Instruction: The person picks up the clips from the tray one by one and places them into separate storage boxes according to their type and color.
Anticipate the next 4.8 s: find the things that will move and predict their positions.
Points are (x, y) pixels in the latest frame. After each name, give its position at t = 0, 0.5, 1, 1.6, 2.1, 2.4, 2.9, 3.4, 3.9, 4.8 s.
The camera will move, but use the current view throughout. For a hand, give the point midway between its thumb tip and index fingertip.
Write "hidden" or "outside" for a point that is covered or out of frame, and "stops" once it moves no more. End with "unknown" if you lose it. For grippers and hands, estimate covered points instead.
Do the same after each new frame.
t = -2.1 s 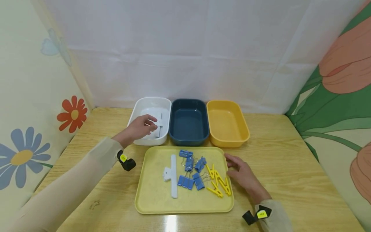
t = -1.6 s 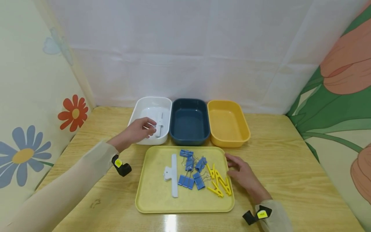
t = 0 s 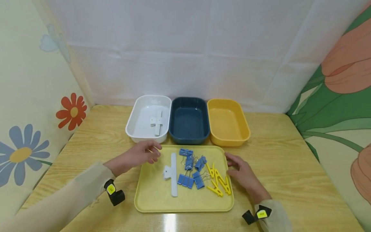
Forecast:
long white bag clip: (173, 174) (173, 174) (173, 174) (173, 174) (173, 174) (171, 173) (167, 167) (163, 160) (159, 150) (152, 132)
left hand: (153, 152) (154, 157) (156, 162) (160, 167) (161, 167) (159, 165) (156, 159) (153, 150) (149, 142) (140, 126)

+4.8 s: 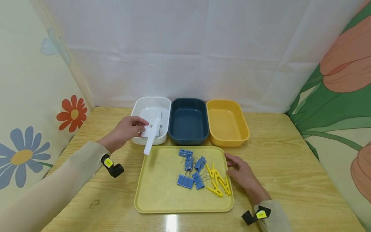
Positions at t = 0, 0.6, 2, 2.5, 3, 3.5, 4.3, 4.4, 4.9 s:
long white bag clip: (152, 133) (146, 125) (146, 123) (148, 123) (150, 123) stops
left hand: (140, 127) (135, 119) (135, 117) (138, 118) (140, 119) (142, 120) (144, 120) (143, 120) (136, 129)
right hand: (220, 162) (220, 162) (220, 162) (220, 162) (220, 162) (220, 162) (220, 162) (220, 162) (216, 155)

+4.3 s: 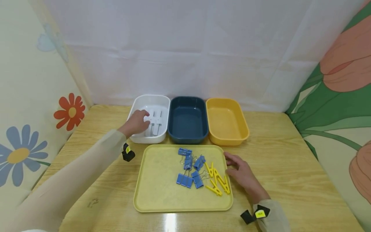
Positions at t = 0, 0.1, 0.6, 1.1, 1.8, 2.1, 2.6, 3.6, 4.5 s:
blue binder clip: (199, 162) (199, 162) (199, 162) (199, 162) (199, 162) (199, 162) (200, 163) (201, 160) (200, 152)
left hand: (142, 118) (142, 119) (135, 128) (133, 139) (135, 155) (137, 157) stops
right hand: (219, 161) (219, 161) (216, 154) (204, 150) (193, 153) (190, 155) (189, 155) (196, 149) (198, 142)

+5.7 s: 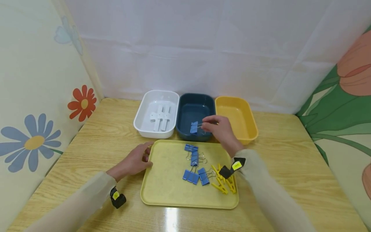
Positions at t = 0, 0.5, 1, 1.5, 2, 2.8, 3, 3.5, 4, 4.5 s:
blue binder clip: (194, 128) (190, 127) (188, 126) (186, 126) (184, 127) stops
right hand: (196, 122) (192, 121) (190, 121) (187, 122) (183, 123) (182, 124) (183, 124) (186, 122) (189, 123) (191, 127)

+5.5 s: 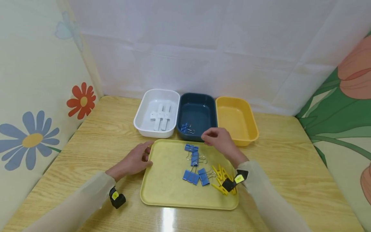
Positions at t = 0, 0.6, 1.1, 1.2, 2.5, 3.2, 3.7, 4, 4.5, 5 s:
blue binder clip: (195, 159) (195, 159) (195, 159) (195, 159) (199, 158) (200, 153) (200, 145) (200, 137) (199, 130) (198, 127)
right hand: (195, 136) (194, 147) (193, 154) (193, 154) (197, 152) (198, 147) (199, 140) (199, 134) (199, 127) (197, 124)

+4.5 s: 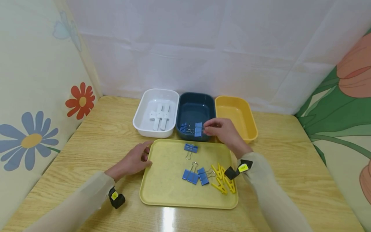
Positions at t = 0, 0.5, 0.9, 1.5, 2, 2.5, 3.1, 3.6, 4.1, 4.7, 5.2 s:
blue binder clip: (198, 130) (198, 127) (196, 126) (193, 128) (191, 129) stops
right hand: (198, 127) (196, 123) (195, 123) (191, 123) (189, 125) (187, 125) (189, 123) (192, 121) (192, 123) (190, 128) (187, 145)

